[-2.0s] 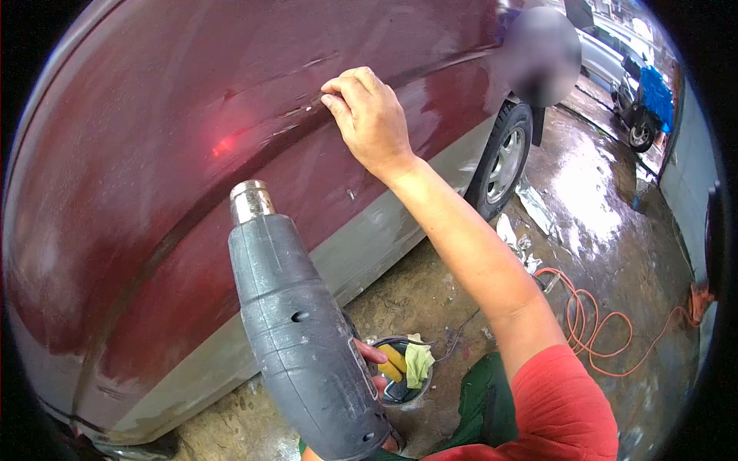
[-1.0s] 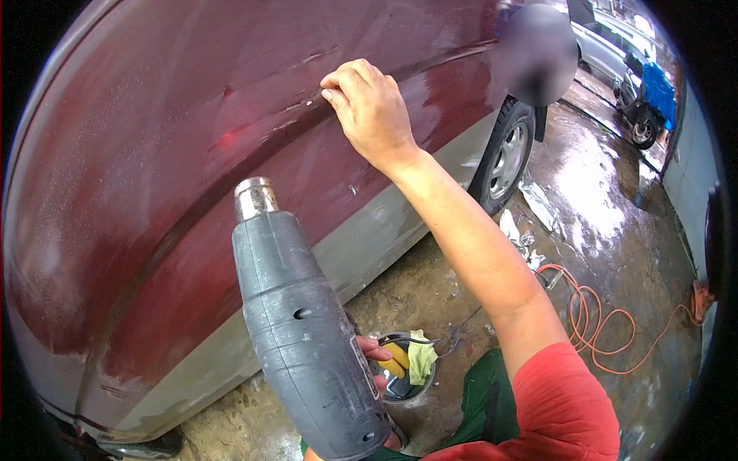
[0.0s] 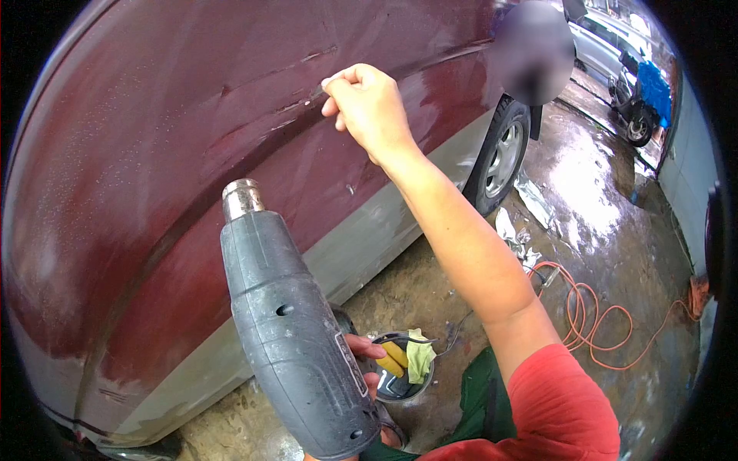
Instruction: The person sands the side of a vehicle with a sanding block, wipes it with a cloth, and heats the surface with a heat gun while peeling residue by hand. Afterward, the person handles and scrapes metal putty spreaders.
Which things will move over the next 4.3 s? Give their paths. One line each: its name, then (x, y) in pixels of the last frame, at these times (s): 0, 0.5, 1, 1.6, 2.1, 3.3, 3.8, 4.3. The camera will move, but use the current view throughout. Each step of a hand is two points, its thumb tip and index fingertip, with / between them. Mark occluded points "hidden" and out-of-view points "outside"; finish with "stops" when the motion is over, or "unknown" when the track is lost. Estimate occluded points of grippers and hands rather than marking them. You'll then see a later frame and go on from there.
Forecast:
dark grey heat gun: (294, 323) (299, 326) (302, 328) (307, 323) (317, 320) (315, 327) stops
left hand: (382, 371)/(359, 342) (387, 370)/(359, 340) (385, 361)/(362, 342) (386, 363)/(365, 340) (400, 368)/(372, 338) stops
right hand: (332, 83)/(333, 92) (328, 85)/(330, 92) (320, 90)/(326, 99) (315, 92)/(325, 95) (305, 100)/(324, 101) (304, 100)/(315, 95) (305, 100)/(317, 97) (310, 102)/(321, 100)

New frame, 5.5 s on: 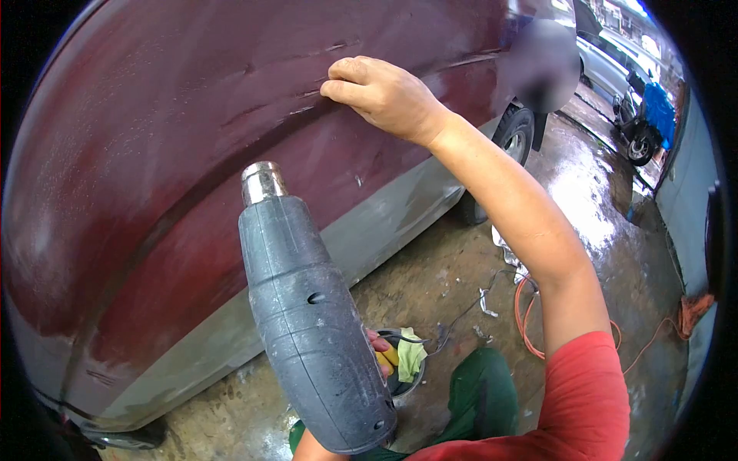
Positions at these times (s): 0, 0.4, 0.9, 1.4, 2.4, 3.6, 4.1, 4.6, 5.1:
left hand: (389, 354)/(368, 332) (388, 348)/(369, 328) (393, 348)/(372, 328) (394, 346)/(375, 329) (402, 360)/(374, 336) (400, 358)/(374, 333) (403, 359)/(377, 334) (404, 361)/(377, 335) (399, 368)/(372, 337)
right hand: (345, 94)/(331, 91) (345, 97)/(332, 94) (342, 99)/(330, 94) (344, 101)/(331, 97) (350, 81)/(331, 56) (336, 58)/(337, 51) (337, 58)/(334, 52) (342, 57)/(341, 49) (349, 57)/(344, 42)

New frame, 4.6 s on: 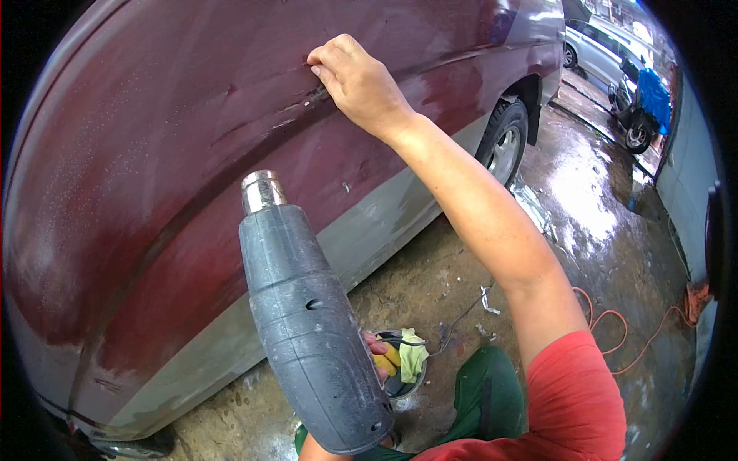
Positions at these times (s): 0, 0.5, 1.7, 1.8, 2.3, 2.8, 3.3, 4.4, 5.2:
dark grey heat gun: (311, 317) (303, 322) (269, 335) (261, 337) (284, 335) (425, 293) (462, 272) (458, 271) (474, 262)
left hand: (386, 359)/(363, 334) (381, 366)/(357, 337) (355, 389)/(301, 324) (354, 393)/(301, 331) (369, 383)/(322, 335) (457, 342)/(453, 306) (477, 340)/(463, 311) (333, 265)/(306, 238) (271, 247)/(260, 196)
right hand: (317, 69)/(316, 62) (323, 69)/(318, 55) (343, 153)/(335, 116) (345, 180)/(340, 142) (422, 301)/(420, 284) (441, 324)/(445, 293) (459, 306)/(460, 292) (452, 309)/(453, 300) (455, 298)/(458, 292)

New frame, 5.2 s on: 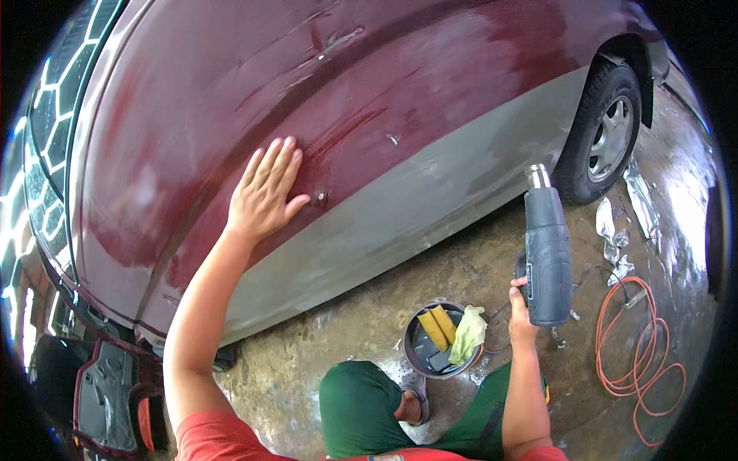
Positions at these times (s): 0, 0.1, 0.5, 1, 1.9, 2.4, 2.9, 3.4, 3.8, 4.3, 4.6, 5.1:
dark grey heat gun: (548, 251) (551, 253) (565, 257) (572, 259) (564, 260) (547, 253) (534, 259) (573, 201) (503, 217) (514, 218) (520, 214) (545, 209)
left hand: (309, 197)/(296, 149) (288, 214)/(275, 173) (378, 145)/(373, 87) (464, 156)/(475, 101) (447, 220)/(475, 190) (462, 109)/(466, 58) (360, 197)/(361, 150) (337, 197)/(326, 150) (375, 121)/(365, 65) (180, 115)/(141, 99) (169, 87)/(126, 85) (240, 177)/(192, 168)
right hand: (515, 289)/(520, 282) (517, 291)/(522, 284) (528, 293)/(533, 288) (532, 294)/(537, 288) (531, 298)/(536, 292) (525, 299)/(536, 285) (515, 307)/(524, 296) (532, 260)/(542, 252) (478, 282)/(489, 261) (486, 288)/(493, 275) (495, 282)/(500, 272) (514, 277)/(516, 271)

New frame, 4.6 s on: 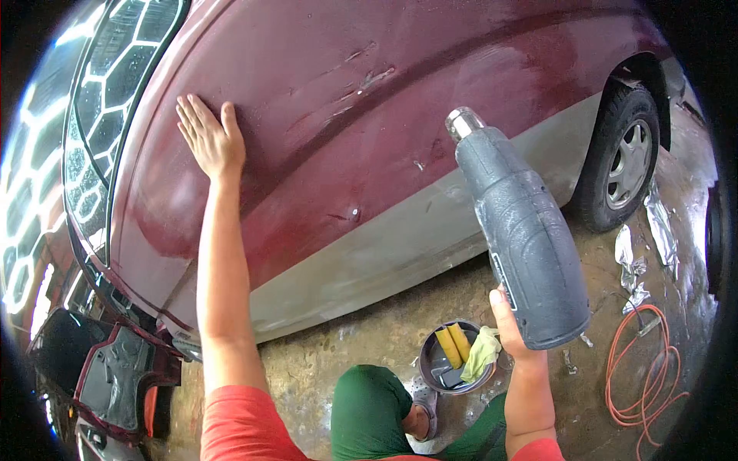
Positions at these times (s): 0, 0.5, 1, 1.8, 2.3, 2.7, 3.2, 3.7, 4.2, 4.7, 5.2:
dark grey heat gun: (525, 233) (549, 227) (539, 228) (561, 229) (633, 229) (663, 243) (572, 237) (531, 249) (567, 233) (571, 220) (629, 229)
left hand: (229, 103)/(188, 95) (285, 188)/(244, 175) (289, 51)/(238, 34) (416, 20)/outside outside (537, 100)/(526, 52) (476, 376)/(482, 355) (472, 402)/(484, 379) (464, 408)/(477, 384) stops
right hand: (500, 293)/(504, 284) (516, 288)/(518, 283) (500, 293)/(508, 275) (535, 286)/(538, 278) (587, 276)/(594, 270) (610, 285)/(618, 283) (571, 302)/(580, 285) (538, 310)/(544, 287) (554, 286)/(565, 270) (584, 266)/(570, 266) (622, 280)/(616, 271)

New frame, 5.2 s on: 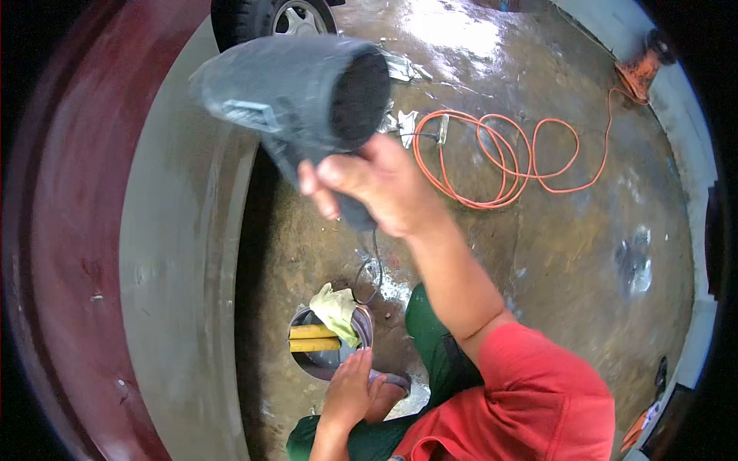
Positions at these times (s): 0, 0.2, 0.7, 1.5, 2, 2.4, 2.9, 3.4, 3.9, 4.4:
dark grey heat gun: (297, 98) (434, 124) (456, 205) (454, 210) (454, 210) (454, 210) hidden hidden hidden hidden
left hand: (382, 378)/(366, 351) (377, 385)/(359, 359) (372, 379)/(354, 353) (390, 364)/(387, 354) outside outside unknown
right hand: (326, 166)/(317, 159) (450, 171)/(449, 139) (468, 237)/(468, 212) (441, 254)/(439, 225) outside outside outside unknown

